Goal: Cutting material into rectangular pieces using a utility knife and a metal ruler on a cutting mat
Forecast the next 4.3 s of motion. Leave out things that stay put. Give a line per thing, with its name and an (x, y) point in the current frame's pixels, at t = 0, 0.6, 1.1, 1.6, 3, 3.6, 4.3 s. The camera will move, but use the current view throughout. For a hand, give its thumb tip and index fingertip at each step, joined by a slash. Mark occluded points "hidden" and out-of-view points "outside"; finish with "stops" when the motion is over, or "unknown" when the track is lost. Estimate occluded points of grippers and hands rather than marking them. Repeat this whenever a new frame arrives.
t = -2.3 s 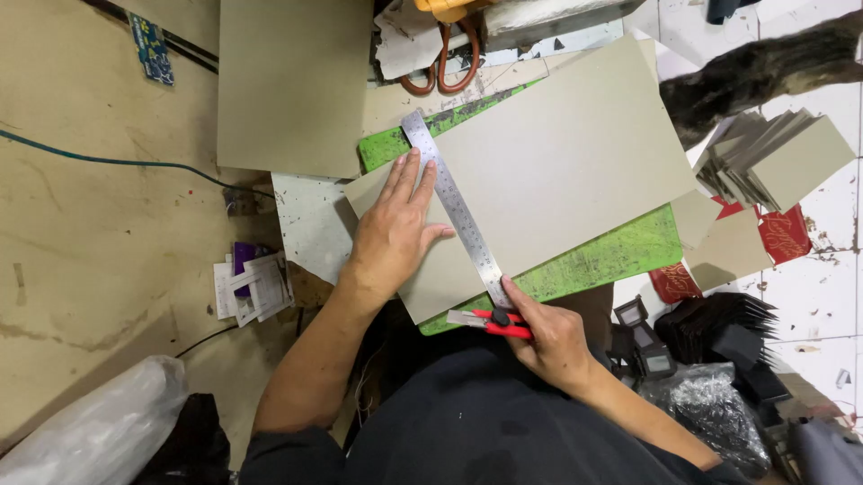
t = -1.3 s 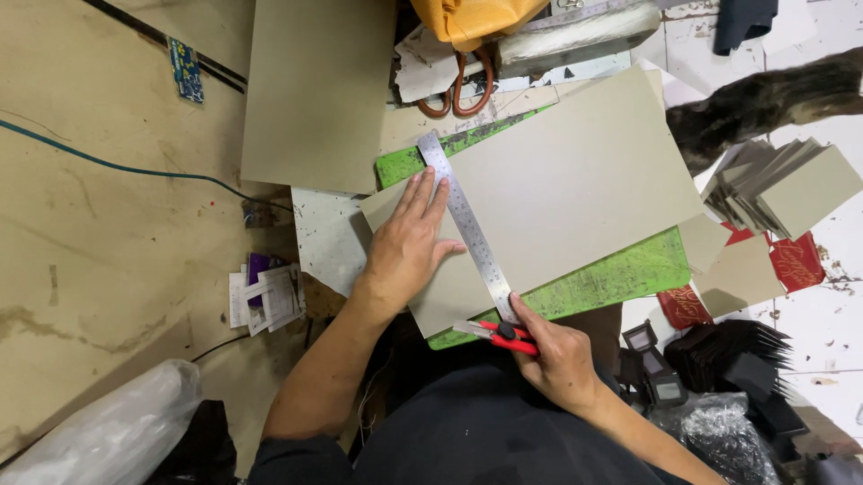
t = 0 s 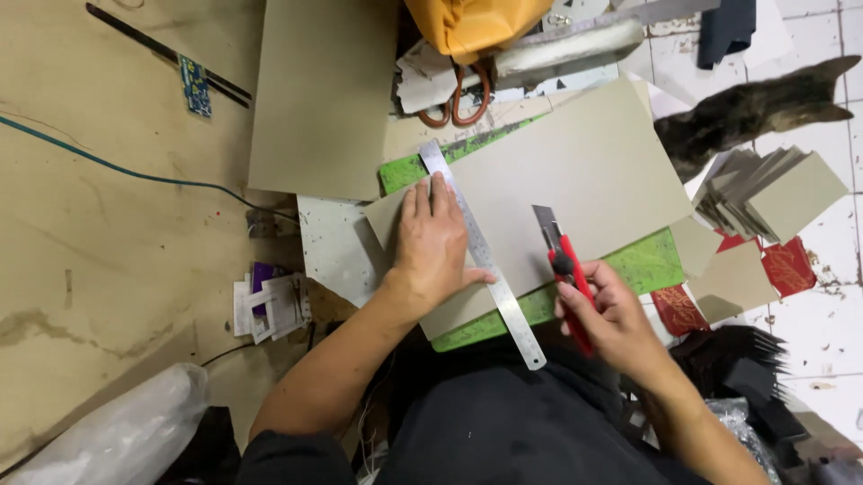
red utility knife: (566, 272) (467, 191) (461, 189) (537, 338) (500, 274) (538, 318) (480, 193)
left hand: (488, 288)/(449, 190) (471, 277)/(446, 191) (471, 270)/(446, 189) (494, 282)/(448, 186) stops
right hand: (563, 289)/(561, 280) (474, 271)/(479, 186) (480, 240)/(465, 186) (567, 403)/(544, 333) (530, 324)/(508, 268) (571, 372)/(544, 310) (501, 230)/(486, 183)

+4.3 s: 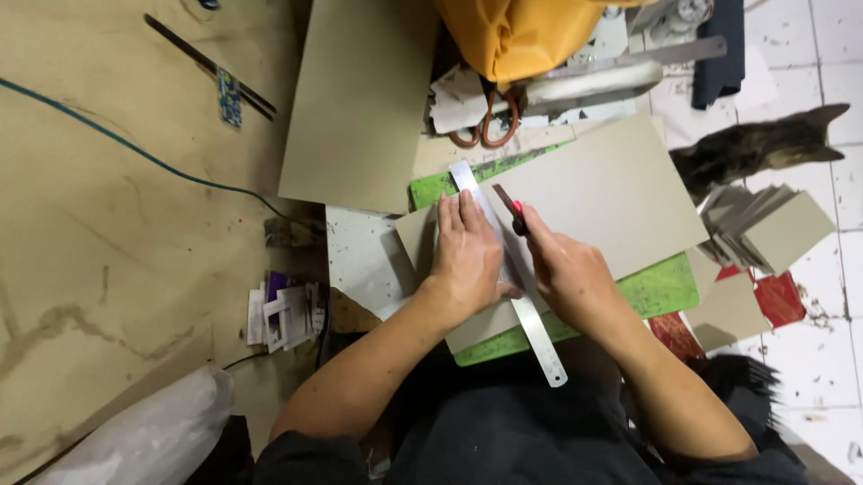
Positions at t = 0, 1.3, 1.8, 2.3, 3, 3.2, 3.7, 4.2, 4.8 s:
red utility knife: (516, 213) (573, 342) (499, 201) (547, 314) (509, 206) (495, 202) (552, 329) (571, 294) (493, 204)
left hand: (520, 301)/(478, 208) (519, 297)/(478, 204) (502, 291)/(480, 207) (513, 299)/(481, 207) (504, 297)/(479, 208) (508, 294)/(481, 207) (515, 299)/(481, 208) (523, 299)/(481, 204) (515, 303)/(479, 209)
right hand: (535, 249)/(524, 203) (621, 420)/(583, 342) (526, 245)/(505, 198) (581, 379)/(555, 314) (535, 256)/(515, 203) (520, 251)/(498, 202) (583, 399)/(561, 327) (612, 372)/(581, 285) (524, 250)/(499, 203)

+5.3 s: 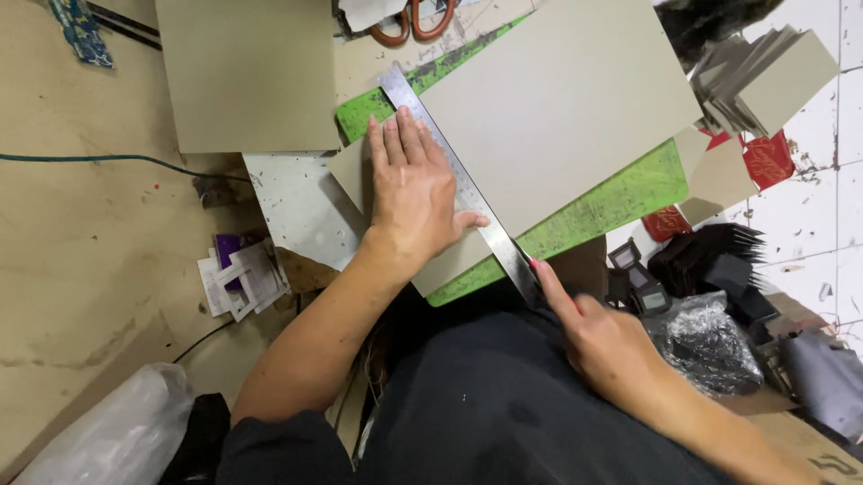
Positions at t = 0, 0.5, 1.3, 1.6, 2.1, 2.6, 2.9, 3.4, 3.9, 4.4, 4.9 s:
red utility knife: (534, 267) (467, 141) (534, 268) (539, 269) (430, 101) (518, 243) (544, 272) (429, 105) (529, 265) (468, 139) (457, 155)
left hand: (490, 222)/(422, 121) (480, 228)/(420, 127) (480, 228)/(421, 128) (490, 222)/(419, 117) (479, 228)/(418, 126) (482, 227)/(420, 123) (490, 221)/(420, 119) (478, 229)/(417, 126) (479, 228)/(420, 126) (481, 230)/(419, 128) (467, 222)/(419, 126)
right hand: (579, 336)/(542, 265) (514, 200)/(473, 132) (573, 333)/(543, 270) (591, 348)/(549, 268) (477, 156)/(439, 98) (557, 304)/(525, 242) (603, 342)/(556, 268) (476, 162)/(441, 103) (570, 333)/(541, 267) (509, 195)/(473, 130) (477, 218)/(463, 153)

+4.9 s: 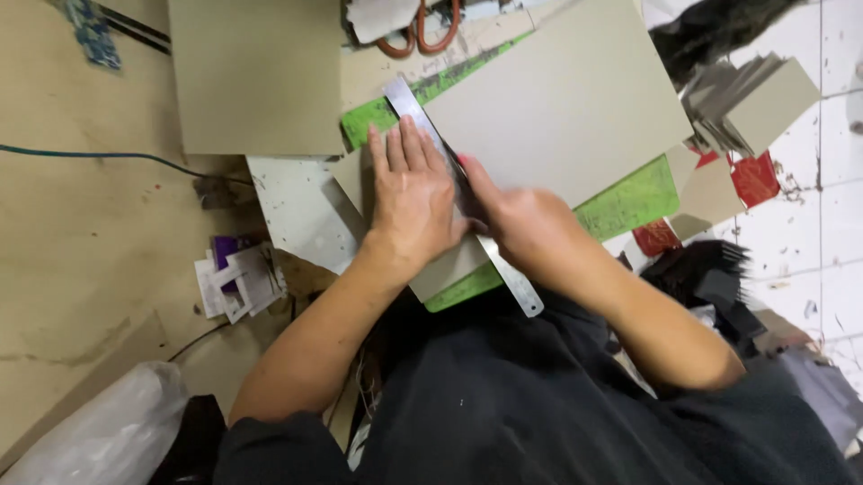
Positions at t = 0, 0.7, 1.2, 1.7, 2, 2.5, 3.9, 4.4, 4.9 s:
red utility knife: (461, 162) (493, 182) (443, 138) (558, 246) (544, 122) (544, 113) stops
metal ruler: (464, 201) (467, 203) (463, 204) (469, 209) (474, 214) (432, 218) (511, 119) stops
grey cardboard rectangle: (442, 265) (442, 265) (442, 265) (442, 265) (426, 239) (404, 257) (618, 238) (609, 252) (572, 213)
left hand: (468, 228)/(425, 133) (482, 238)/(424, 136) (473, 237)/(424, 136) (486, 232)/(420, 135) (417, 176)/(355, 139) (341, 198)/(338, 220) (577, 276)/(555, 222) (620, 272)/(557, 203) (641, 317)/(555, 150)
right hand: (479, 223)/(467, 160) (534, 243)/(501, 174) (483, 199)/(446, 134) (594, 306)/(569, 243) (551, 164)/(532, 122) (490, 266)/(495, 222) (677, 274)/(679, 237) (634, 306)/(634, 258) (587, 276)/(595, 213)

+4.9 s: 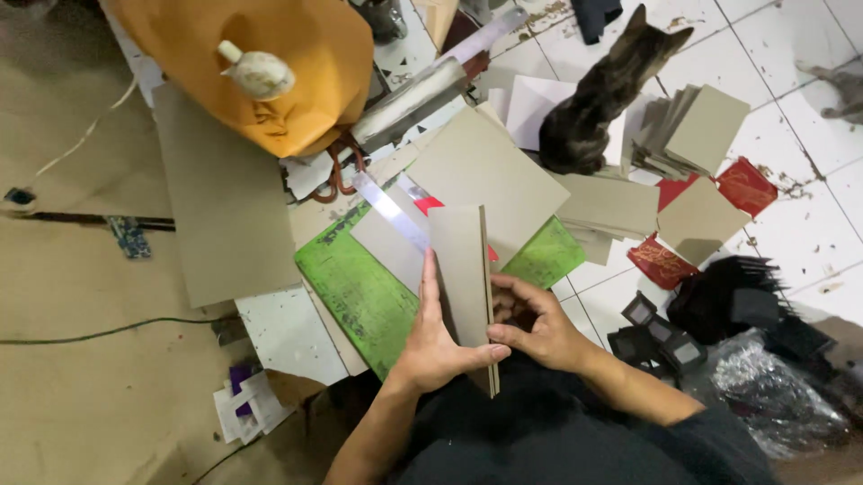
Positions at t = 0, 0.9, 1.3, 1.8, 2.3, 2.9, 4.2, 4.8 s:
red utility knife: (429, 205) (429, 205) (429, 205) (429, 205) (429, 205) (429, 205) (468, 231) (516, 283)
grey cardboard rectangle: (460, 283) (490, 291) (482, 284) (479, 280) (481, 284) (444, 243) (395, 287) (441, 255)
grey cardboard rectangle: (488, 299) (528, 300) (523, 288) (517, 288) (526, 259) (736, 150) (709, 142) (709, 142)
left hand: (512, 359)/(425, 241) (551, 359)/(462, 243) (542, 358)/(465, 245) (526, 353)/(455, 244) (506, 328)/(459, 237) (420, 373)/(424, 281) (380, 320)/(350, 307) (407, 259)/(354, 224)
right hand: (491, 331)/(486, 277) (516, 337)/(514, 279) (514, 329)/(512, 275) (508, 330)/(507, 276) (554, 282)/(547, 240) (745, 176)/(769, 156) (474, 254)/(483, 224) (534, 317)/(537, 279)

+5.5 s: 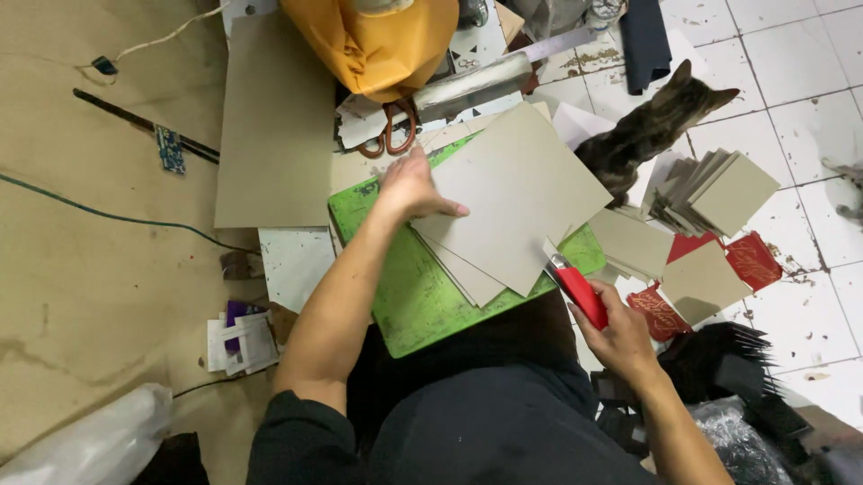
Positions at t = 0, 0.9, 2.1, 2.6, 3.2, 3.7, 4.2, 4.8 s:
red utility knife: (577, 290) (581, 226) (555, 221) stops
large grey cardboard sheet: (519, 182) (369, 225) (363, 244) (384, 278) hidden hidden (488, 295) (406, 261)
grey cardboard rectangle: (485, 222) (363, 278) (422, 275) (415, 286) hidden hidden hidden (424, 286)
left hand: (470, 222)/(422, 160) (323, 293)/(311, 298) (350, 294)/(335, 280) (364, 306)/(332, 281) unknown
right hand: (569, 310)/(584, 281) (573, 247)/(595, 223) (501, 280)/(503, 246) (501, 288)/(511, 247) (486, 300)/(493, 262) (455, 327)/(462, 270) (512, 302)/(519, 266) (501, 296)/(506, 260)

